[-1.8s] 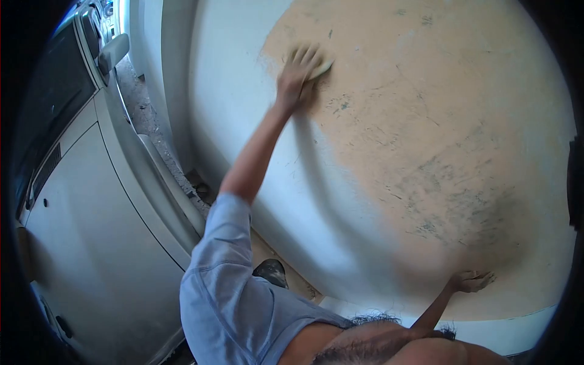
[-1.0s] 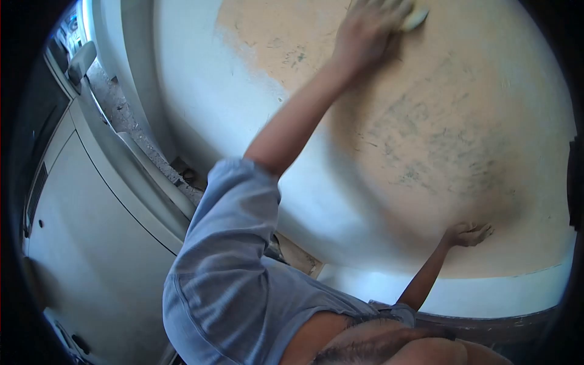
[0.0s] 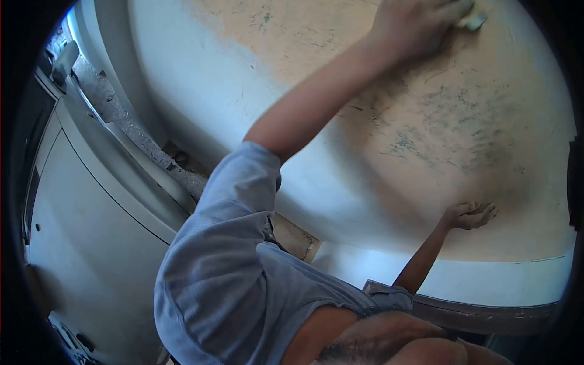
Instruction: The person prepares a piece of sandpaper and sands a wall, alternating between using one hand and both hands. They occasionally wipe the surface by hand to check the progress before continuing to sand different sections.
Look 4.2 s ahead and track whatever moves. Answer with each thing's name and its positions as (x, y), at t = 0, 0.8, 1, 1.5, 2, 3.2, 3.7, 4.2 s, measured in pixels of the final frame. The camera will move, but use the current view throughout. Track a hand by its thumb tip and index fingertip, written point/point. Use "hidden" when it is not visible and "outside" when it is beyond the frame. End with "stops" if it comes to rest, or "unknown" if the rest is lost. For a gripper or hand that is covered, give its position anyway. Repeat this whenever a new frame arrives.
folded piece of sandpaper: (470, 20) (395, 154) (395, 158) (402, 175) (433, 187) (445, 175) (419, 187) (475, 200)
left hand: (441, 43)/(457, 25) (390, 148)/(403, 137) (393, 150)/(407, 141) (403, 173)/(416, 163) (427, 188)/(447, 182) (393, 85)/(405, 37) (394, 76)/(403, 35) (393, 74)/(400, 33)

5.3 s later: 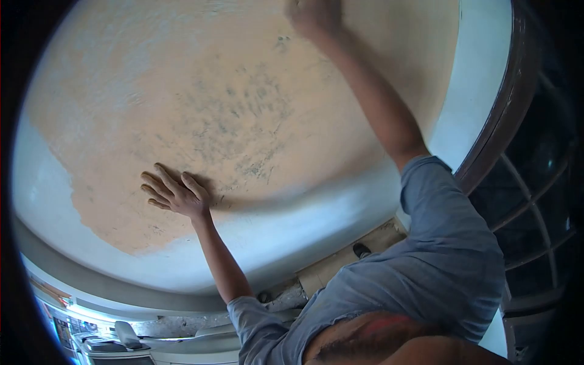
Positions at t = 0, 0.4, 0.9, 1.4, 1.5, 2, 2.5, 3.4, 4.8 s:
folded piece of sandpaper: (306, 5) (312, 39) (363, 77) (395, 102) (408, 51) (433, 81) (441, 92) hidden (388, 67)
left hand: (183, 174)/(156, 166) (187, 173)/(159, 165) (196, 172)/(165, 164) (196, 173)/(165, 164) (197, 172)/(167, 162) (196, 171)/(167, 161) (202, 166)/(174, 155) (200, 166)/(172, 156) (193, 172)/(166, 164)
right hand: (289, 4)/outside (300, 44)/(288, 26) (352, 81)/(346, 66) (386, 106)/(382, 91) (401, 61)/(398, 47) (430, 80)/(431, 71) (437, 82)/(440, 72) (440, 1)/outside (381, 67)/(382, 51)

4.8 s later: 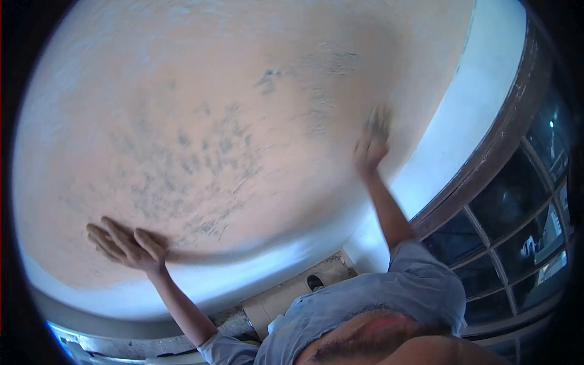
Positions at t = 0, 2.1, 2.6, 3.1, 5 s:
folded piece of sandpaper: (378, 121) (283, 204) (306, 188) hidden hidden
right hand: (371, 121)/(376, 101) (262, 213)/(257, 197) (286, 190)/(284, 173) unknown

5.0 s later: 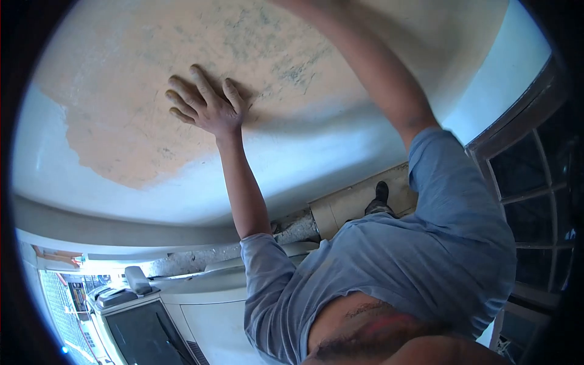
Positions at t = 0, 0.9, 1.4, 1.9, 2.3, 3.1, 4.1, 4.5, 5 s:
folded piece of sandpaper: hidden (297, 96) (242, 95) (211, 104) (188, 112) (77, 91) (95, 138) (138, 179) (135, 182)

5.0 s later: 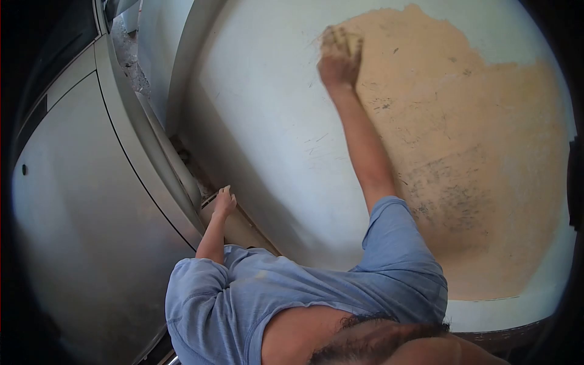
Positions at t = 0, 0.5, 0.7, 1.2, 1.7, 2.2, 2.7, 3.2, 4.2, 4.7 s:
folded piece of sandpaper: (347, 42) (359, 37) (346, 47) (384, 148) (397, 212) (440, 254) (390, 275) (352, 287) (404, 285) (432, 292)
left hand: (232, 195)/(228, 186) (224, 215)/(220, 207) (223, 212)/(222, 206) (224, 218)/(225, 215) (320, 166)/(332, 160) (425, 186)/(439, 171) (428, 194)/(442, 175) (405, 274)/(409, 272) (295, 255)/(294, 253) (266, 253)/(266, 248)
right hand: (339, 46)/(337, 28) (355, 43)/(356, 26) (343, 55)/(342, 39) (377, 140)/(379, 125) (394, 201)/(400, 192) (437, 249)/(445, 246) (475, 282)/(482, 280) (359, 288)/(353, 287) (399, 283)/(405, 280) (432, 286)/(438, 287)

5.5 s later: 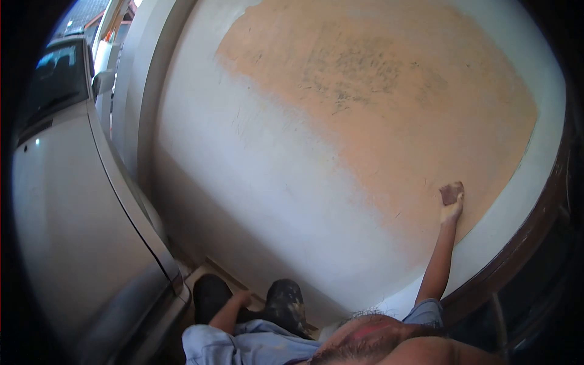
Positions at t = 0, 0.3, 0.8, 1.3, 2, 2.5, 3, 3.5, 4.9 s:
folded piece of sandpaper: (451, 193) (473, 215) (453, 226) (296, 266) (255, 300) (254, 302) (253, 297) (256, 292) hidden
left hand: (250, 300)/(251, 296) (262, 293)/(263, 283) (258, 299)/(258, 289) (235, 261)/(251, 262) (211, 231)/(229, 215) (230, 207)/(240, 198) (366, 194)/(369, 171) (390, 192)/(402, 181) (187, 229)/(186, 219)
right hand: (463, 192)/(457, 183) (476, 215)/(472, 213) (452, 231)/(456, 226) (304, 264)/(299, 259) (259, 303)/(260, 303) (257, 304)/(259, 304) (253, 299)/(255, 301) (256, 294)/(258, 296) (415, 187)/(420, 178)

